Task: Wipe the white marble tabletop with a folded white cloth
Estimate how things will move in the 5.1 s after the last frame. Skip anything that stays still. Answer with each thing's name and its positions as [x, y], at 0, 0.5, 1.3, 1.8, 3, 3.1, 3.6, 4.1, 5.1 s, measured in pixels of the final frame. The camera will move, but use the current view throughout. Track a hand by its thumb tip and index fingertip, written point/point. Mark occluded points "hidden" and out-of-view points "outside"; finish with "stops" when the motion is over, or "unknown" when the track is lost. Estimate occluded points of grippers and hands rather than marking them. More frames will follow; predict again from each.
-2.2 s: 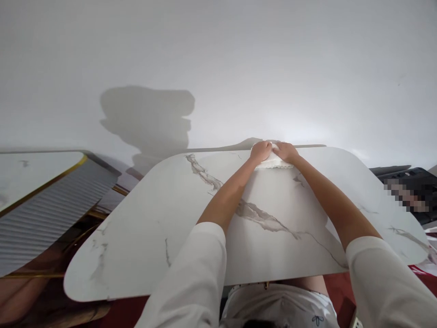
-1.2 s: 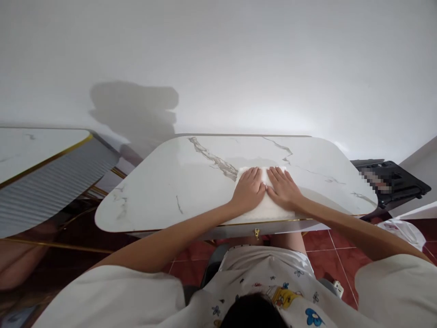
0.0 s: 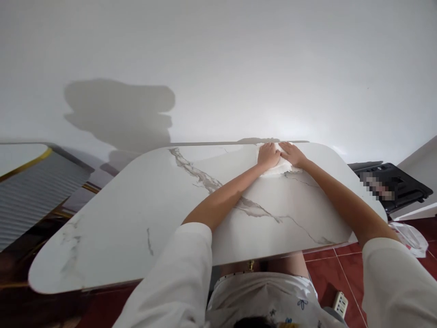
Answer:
folded white cloth: [279, 159] [275, 150] [279, 191] [315, 224] [290, 150] [292, 151] [301, 179] [334, 222] [301, 150]
left hand: [276, 149]/[277, 151] [274, 140]/[273, 146] [274, 180]/[276, 172] [313, 210]/[304, 188] [288, 141]/[286, 143] [289, 143]/[287, 142] [297, 170]/[297, 163] [337, 208]/[322, 187] [302, 141]/[299, 143]
right hand: [279, 152]/[277, 144] [276, 141]/[275, 142] [279, 183]/[277, 168] [314, 212]/[306, 189] [290, 143]/[288, 141] [290, 145]/[288, 140] [299, 173]/[293, 160] [337, 209]/[326, 188] [304, 141]/[299, 141]

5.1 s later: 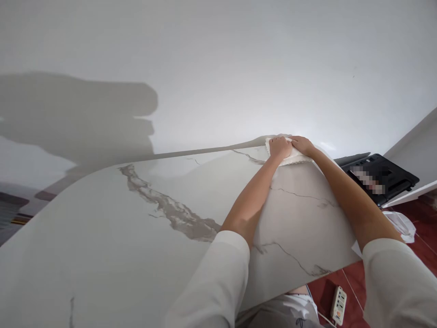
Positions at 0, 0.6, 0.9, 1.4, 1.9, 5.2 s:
folded white cloth: [287, 150] [294, 166] [303, 196] [334, 219] [312, 170] [217, 254]
left hand: [287, 140]/[285, 142] [292, 159]/[288, 152] [304, 186]/[298, 174] [338, 209]/[324, 188] [313, 162]/[303, 153] [222, 246]/[225, 216]
right hand: [290, 140]/[285, 140] [295, 158]/[290, 149] [307, 183]/[300, 169] [337, 204]/[324, 186] [311, 160]/[304, 151] unknown

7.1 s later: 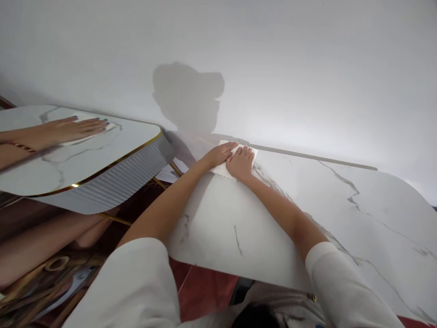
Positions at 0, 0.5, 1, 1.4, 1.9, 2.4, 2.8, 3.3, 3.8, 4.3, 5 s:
folded white cloth: [231, 160] [201, 213] [216, 245] [244, 188] [251, 157] [251, 156] [245, 183] [228, 248] [256, 215] [259, 163] [261, 163]
left hand: [231, 152]/[237, 145] [203, 195]/[211, 180] [222, 224]/[227, 203] [245, 176]/[249, 168] [249, 148]/[253, 145] [250, 147]/[254, 144] [244, 171]/[250, 162] [228, 231]/[238, 207] [256, 201]/[259, 185] [259, 154]/[263, 148] [260, 156]/[266, 150]
right hand: [231, 156]/[242, 147] [196, 207]/[214, 184] [216, 240]/[229, 211] [243, 182]/[249, 168] [249, 152]/[253, 144] [250, 151]/[254, 145] [243, 177]/[251, 164] [227, 251]/[236, 215] [257, 210]/[261, 188] [262, 157]/[263, 149] [263, 159]/[266, 150]

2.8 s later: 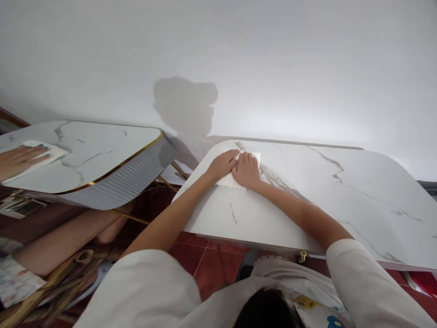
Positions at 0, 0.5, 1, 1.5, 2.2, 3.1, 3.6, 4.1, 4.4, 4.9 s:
folded white cloth: [238, 170] [223, 222] [248, 195] [251, 153] [252, 152] [252, 228] [261, 171] [261, 148] [262, 147] [262, 156]
left hand: [236, 159]/[241, 152] [222, 207]/[231, 189] [247, 183]/[250, 170] [249, 144]/[254, 139] [251, 146]/[256, 141] [249, 211]/[252, 193] [261, 160]/[264, 156] [261, 138]/[264, 139] [261, 137]/[265, 140] [262, 148]/[265, 145]
right hand: [235, 165]/[242, 153] [221, 221]/[228, 195] [247, 190]/[251, 173] [252, 146]/[254, 140] [253, 148]/[256, 140] [253, 221]/[252, 199] [264, 165]/[262, 155] [264, 139]/[266, 141] [265, 138]/[266, 141] [265, 151]/[268, 143]

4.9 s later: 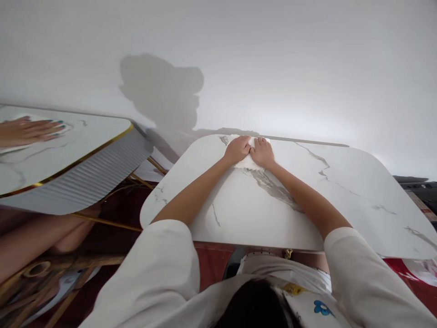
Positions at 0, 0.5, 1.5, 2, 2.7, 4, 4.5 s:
folded white cloth: [249, 153] [234, 220] [259, 148] [260, 145] [254, 199] [270, 160] [271, 146]
left hand: [248, 145]/[252, 141] [234, 204]/[238, 187] [260, 141]/[263, 135] [260, 136]/[263, 138] [253, 187]/[256, 175] [269, 151]/[273, 147] [272, 136]/[274, 139]
right hand: [252, 148]/[255, 140] [238, 211]/[243, 189] [262, 143]/[264, 137] [262, 138]/[263, 138] [256, 194]/[260, 176] [273, 154]/[274, 145] [276, 138]/[275, 138]

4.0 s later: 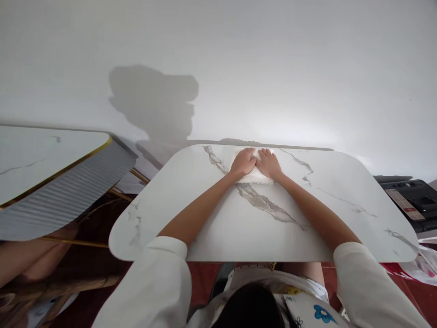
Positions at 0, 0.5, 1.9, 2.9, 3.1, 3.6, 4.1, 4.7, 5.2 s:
folded white cloth: [255, 167] [257, 152] [265, 233] [267, 154] [267, 153] [268, 177] [269, 244] [280, 207] [280, 157]
left hand: [253, 158]/[257, 153] [257, 142]/[260, 145] [264, 217]/[268, 199] [266, 144]/[270, 142] [266, 145]/[269, 143] [267, 167]/[271, 161] [266, 228]/[273, 206] [279, 196]/[284, 184] [279, 150]/[282, 149]
right hand: [257, 160]/[259, 152] [261, 144]/[261, 144] [269, 222]/[270, 201] [269, 145]/[270, 144] [269, 147]/[270, 144] [271, 170]/[272, 159] [272, 231]/[273, 206] [283, 199]/[283, 183] [282, 152]/[281, 147]

